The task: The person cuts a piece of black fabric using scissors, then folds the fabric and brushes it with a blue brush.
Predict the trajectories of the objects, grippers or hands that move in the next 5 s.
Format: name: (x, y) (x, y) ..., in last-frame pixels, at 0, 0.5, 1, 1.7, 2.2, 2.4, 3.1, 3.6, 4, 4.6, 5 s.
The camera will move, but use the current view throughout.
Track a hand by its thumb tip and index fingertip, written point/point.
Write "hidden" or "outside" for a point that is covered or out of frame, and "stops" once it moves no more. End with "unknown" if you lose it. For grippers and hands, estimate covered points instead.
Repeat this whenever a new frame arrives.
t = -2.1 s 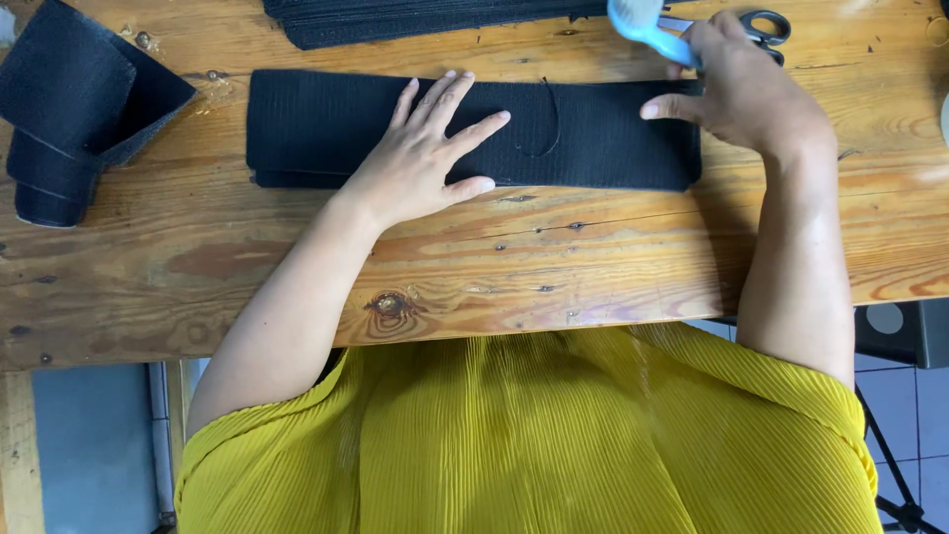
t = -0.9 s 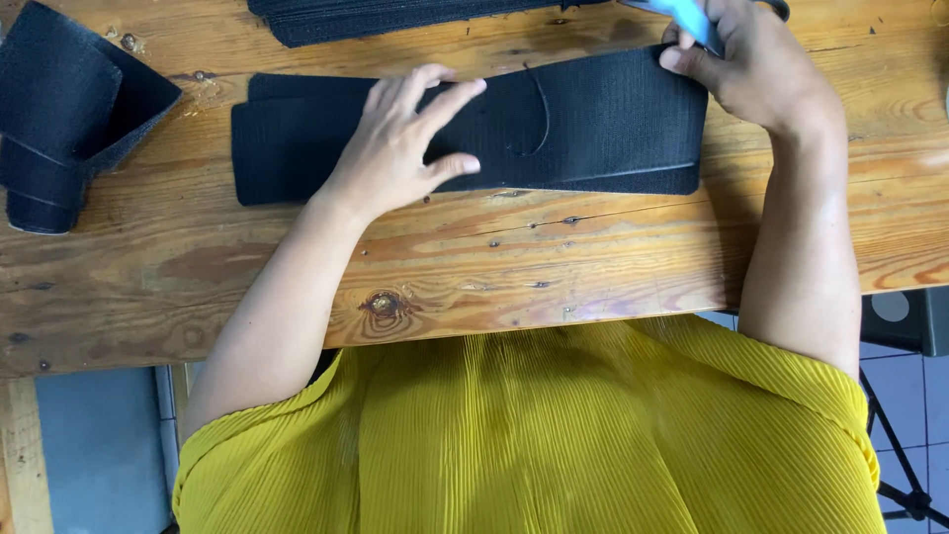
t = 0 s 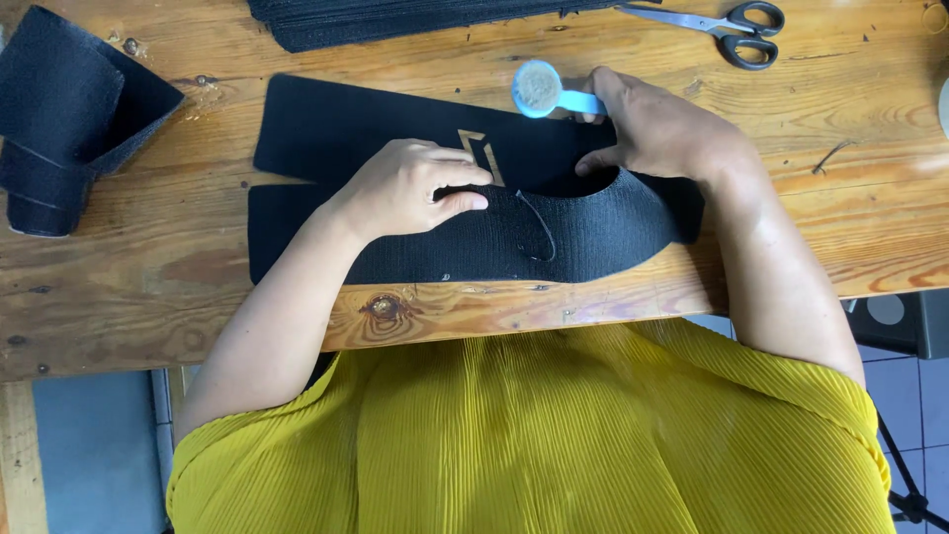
blue brush: (558, 95) (771, 77) (529, 145) (594, 54) (651, 39) (613, 45) (589, 45) (723, 29) (694, 38) (700, 39) (705, 38)
plain black fabric strip: (474, 236) (470, 250) (473, 276) (460, 190) (478, 130) stops
black strip with logo cutout and white printed backing: (474, 138) (481, 104) (473, 123) (479, 84) stops
left hand: (486, 201)/(486, 183) (493, 213)/(494, 200) (499, 242)/(504, 232) (469, 150)/(463, 129) (348, 85)/(314, 67) (360, 83)/(343, 45) (427, 203)/(431, 90) (429, 200)/(417, 85) (428, 199)/(422, 83) (436, 203)/(421, 85) (439, 198)/(423, 85)
right hand: (583, 173)/(594, 115) (634, 84)/(702, 72) (587, 166)/(582, 141) (581, 155)/(611, 132) (603, 107)/(645, 79) (581, 122)/(618, 91) (583, 113)/(629, 69) (681, 94)/(718, 57) (666, 118)/(705, 58) (686, 106)/(709, 58) (697, 90)/(703, 81)

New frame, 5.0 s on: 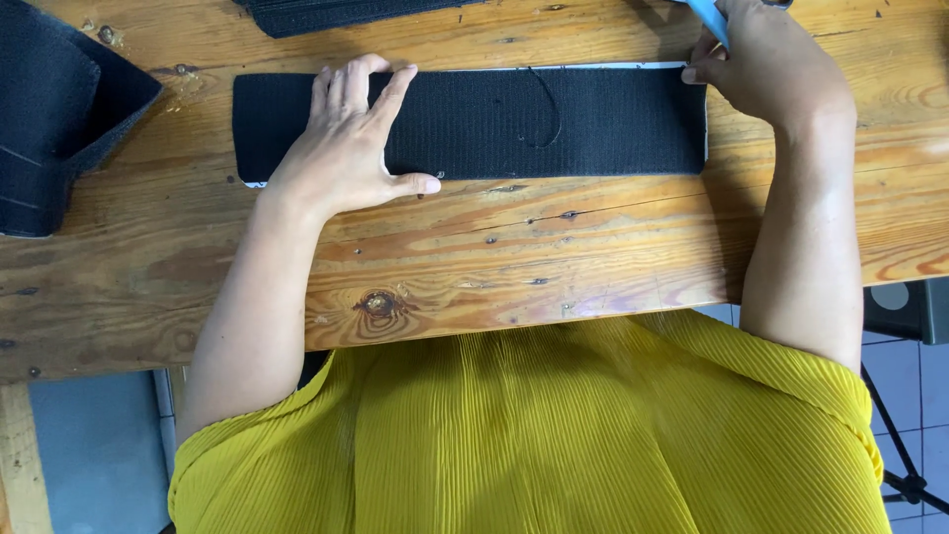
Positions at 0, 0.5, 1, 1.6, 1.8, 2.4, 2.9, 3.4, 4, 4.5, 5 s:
blue brush: (709, 16) (706, 21) (689, 27) (594, 35) (547, 58) (511, 74) (534, 44) (518, 119) (545, 85) (546, 75) (556, 59)
black strip with logo cutout and white printed backing: (564, 67) (564, 67) (484, 188) (488, 183) stops
left hand: (433, 190)/(413, 71) (435, 191)/(411, 68) (460, 190)/(445, 69) (478, 185)/(474, 80) (479, 181)/(474, 87) (482, 178)/(469, 86) (483, 177)/(473, 85) (484, 178)/(473, 82) (476, 172)/(472, 83) stops
right hand: (700, 73)/(706, 63) (698, 73)/(706, 62) (702, 88)/(714, 62) (649, 42)/(650, 25) (576, 95)/(599, 71) (562, 120)/(573, 93) (584, 106)/(583, 79) (572, 164)/(570, 144) (583, 84)/(574, 67) (592, 77)/(580, 68) (601, 76)/(577, 58)

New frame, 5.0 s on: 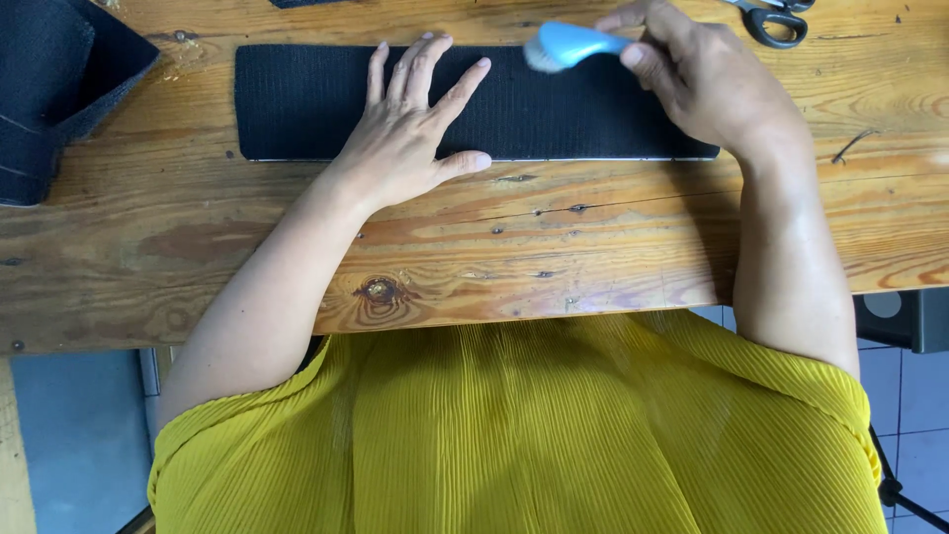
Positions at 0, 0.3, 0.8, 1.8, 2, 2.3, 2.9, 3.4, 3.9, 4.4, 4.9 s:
blue brush: (577, 44) (555, 183) (565, 129) (556, 36) (519, 101) (560, 36) (555, 44) (550, 35) stops
left hand: (488, 157)/(485, 63) (489, 158)/(485, 65) (488, 158)/(485, 65) (488, 160)/(470, 53) (488, 161)/(470, 53) (487, 161)/(469, 54) (487, 161)/(469, 53) (481, 98)/(486, 57) (498, 67)/(496, 82) (498, 63)/(491, 77) (485, 63)/(492, 72)
right hand: (623, 64)/(598, 44) (598, 144)/(562, 147) (607, 120)/(575, 116) (594, 46)/(574, 23) (560, 92)/(538, 76) (594, 51)/(578, 29) (580, 73)/(583, 21) (573, 69)/(579, 27) stops

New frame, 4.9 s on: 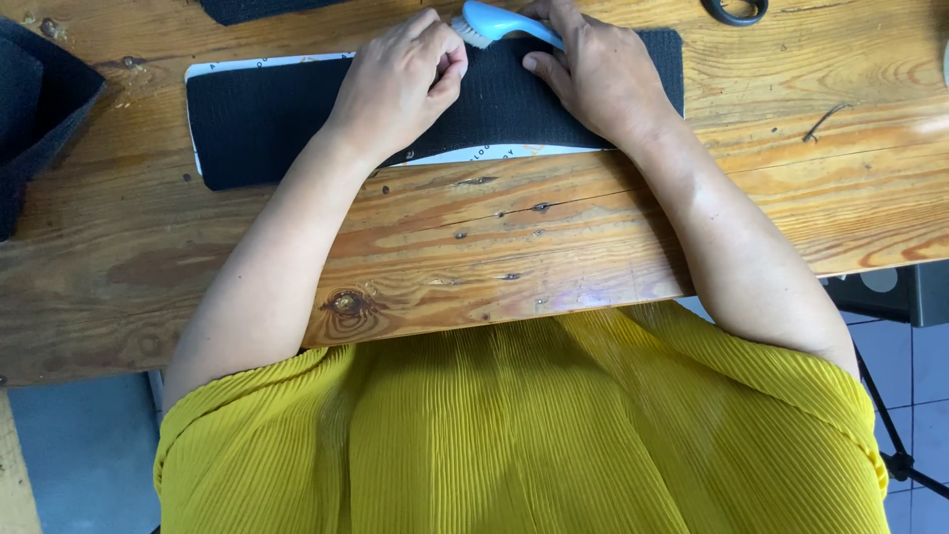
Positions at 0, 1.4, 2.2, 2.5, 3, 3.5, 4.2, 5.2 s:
blue brush: (503, 24) (503, 29) (499, 56) (516, 44) (511, 43) (548, 8) (503, 150) (511, 102)
left hand: (438, 63)/(444, 72) (499, 277)/(493, 277) (403, 168)/(399, 46) stops
right hand: (529, 62)/(534, 16) (529, 68)/(531, 22) (533, 74)/(518, 50) (555, 60)/(540, 37) (551, 60)/(535, 39) (581, 21)/(581, 26) (529, 113)/(547, 119) (534, 66)/(545, 72)

